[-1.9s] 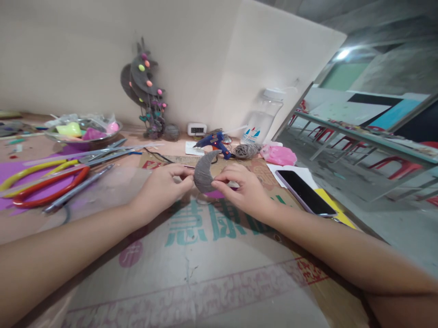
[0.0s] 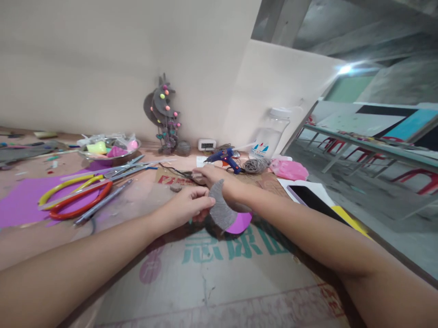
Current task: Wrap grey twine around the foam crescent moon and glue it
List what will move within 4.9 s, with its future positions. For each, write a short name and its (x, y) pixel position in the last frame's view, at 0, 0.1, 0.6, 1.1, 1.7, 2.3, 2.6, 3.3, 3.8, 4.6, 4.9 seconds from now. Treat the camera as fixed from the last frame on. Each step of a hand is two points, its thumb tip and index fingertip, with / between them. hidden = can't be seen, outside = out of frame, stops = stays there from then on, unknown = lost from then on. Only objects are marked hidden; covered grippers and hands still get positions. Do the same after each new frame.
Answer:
twine-wrapped purple foam crescent moon: (223, 214) (222, 205) (220, 183) (215, 187) (213, 181) (219, 188) (219, 187) (219, 189) stops
small thread snips: hidden (213, 158) (256, 170) (274, 170) (230, 202) (226, 203) (226, 204) (227, 203) (226, 205) (249, 181) (247, 180)
left hand: (217, 202)/(207, 209) (216, 195)/(206, 204) (211, 185)/(206, 199) (211, 188)/(205, 203) (210, 185)/(205, 199) (213, 193)/(207, 205) (213, 194)/(207, 206) (213, 192)/(205, 207) stops

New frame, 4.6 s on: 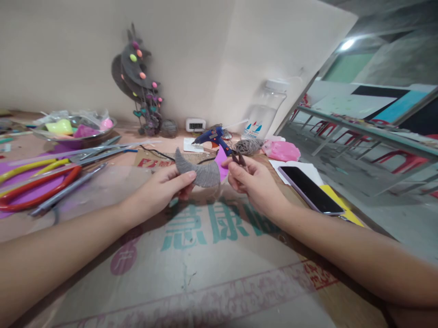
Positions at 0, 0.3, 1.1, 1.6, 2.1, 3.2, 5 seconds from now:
twine-wrapped purple foam crescent moon: (205, 174) (205, 173) (209, 169) (213, 164) (206, 169) (192, 155) (176, 143)
small thread snips: (237, 159) (235, 159) (241, 160) (245, 156) (234, 162) (191, 205) (116, 194)
left hand: (197, 174)/(188, 191) (199, 173)/(188, 193) (201, 179)/(196, 185) (188, 170)/(185, 182) (201, 178)/(194, 188) (185, 159)/(182, 171) (166, 147)/(169, 156)
right hand: (231, 161)/(229, 166) (227, 163)/(232, 181) (225, 169)/(223, 178) (230, 164)/(228, 181) (222, 171)/(216, 187) (207, 209)/(199, 200) (186, 191)/(175, 178)

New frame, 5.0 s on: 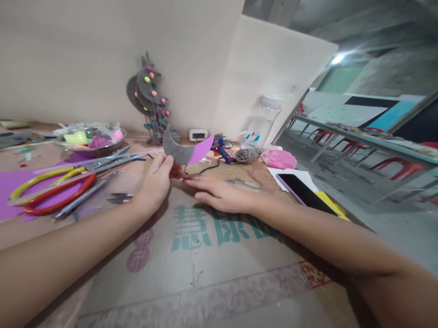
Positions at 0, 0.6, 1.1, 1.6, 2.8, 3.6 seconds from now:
twine-wrapped purple foam crescent moon: (183, 154) (192, 159) (214, 193) (208, 182) (210, 188) (190, 168)
blue hot glue gun: (218, 145) (218, 145) (215, 145) (233, 133) (240, 171) (237, 190)
left hand: (175, 157)/(177, 165) (182, 161)/(184, 171) (204, 190)/(199, 199) (200, 179)/(195, 189) (206, 182)/(201, 192) (187, 163)/(186, 169)
right hand: (193, 197)/(182, 185) (215, 180)/(225, 198) (214, 153)/(217, 149) (226, 142)/(224, 150) (230, 179)/(228, 183) (226, 199)/(232, 198)

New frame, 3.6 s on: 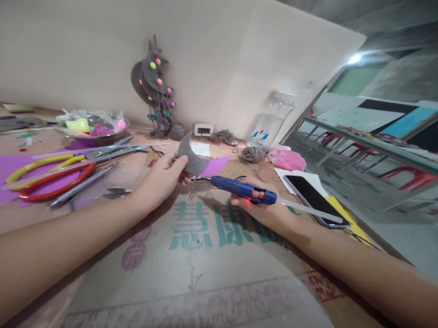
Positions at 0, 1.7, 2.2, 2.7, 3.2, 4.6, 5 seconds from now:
twine-wrapped purple foam crescent moon: (194, 163) (195, 165) (195, 165) (196, 165) (197, 166) (201, 169) (198, 164)
blue hot glue gun: (244, 190) (243, 188) (245, 184) (247, 181) (247, 179) (221, 143) (221, 142)
right hand: (230, 198)/(237, 198) (232, 195)/(238, 194) (234, 192)/(240, 193) (236, 187)/(236, 185) (237, 185)/(236, 183) (224, 151)/(225, 144) (234, 158)/(223, 160)

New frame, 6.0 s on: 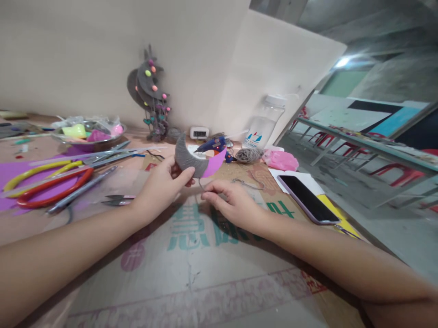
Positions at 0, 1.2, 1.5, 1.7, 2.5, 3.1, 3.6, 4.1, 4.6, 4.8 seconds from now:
twine-wrapped purple foam crescent moon: (195, 165) (198, 171) (197, 171) (198, 171) (199, 172) (202, 172) (204, 176) (205, 177) (205, 176) (201, 177)
left hand: (196, 168)/(195, 169) (206, 187)/(198, 175) (203, 186)/(199, 175) (205, 187)/(199, 176) (204, 187)/(199, 177) (205, 186)/(197, 179) (204, 189)/(199, 180) (206, 190)/(199, 182) (207, 194)/(203, 178) (196, 174)/(201, 172)
right hand: (205, 194)/(206, 201) (221, 182)/(217, 184) (220, 190)/(213, 183) (225, 185)/(217, 185) (221, 177)/(227, 183) (222, 174)/(225, 178) (230, 178)/(223, 171) (224, 174)/(227, 179) (223, 177)/(223, 182) (220, 180)/(220, 184)

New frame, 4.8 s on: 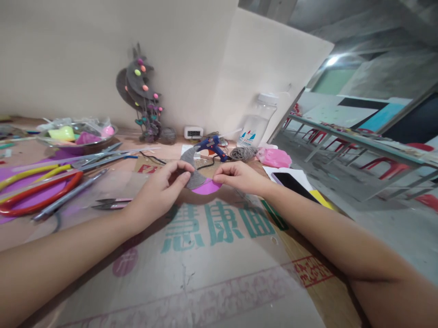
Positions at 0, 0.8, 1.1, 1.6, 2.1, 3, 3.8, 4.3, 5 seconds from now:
twine-wrapped purple foam crescent moon: (194, 177) (193, 184) (192, 181) (184, 167) (188, 171) (187, 179) (194, 183) stops
left hand: (189, 175)/(194, 172) (186, 178)/(191, 179) (186, 175)/(190, 176) (177, 165)/(180, 163) (191, 168)/(188, 163) (187, 170)/(185, 154) (199, 193)/(190, 183) (197, 189)/(189, 181) (201, 193)/(195, 186)
right hand: (213, 179)/(214, 184) (210, 176)/(211, 180) (209, 175)/(208, 177) (219, 160)/(217, 173) (206, 180)/(209, 189) (204, 188)/(201, 181) (204, 182)/(206, 185) (207, 178)/(201, 181) (203, 191)/(203, 192)

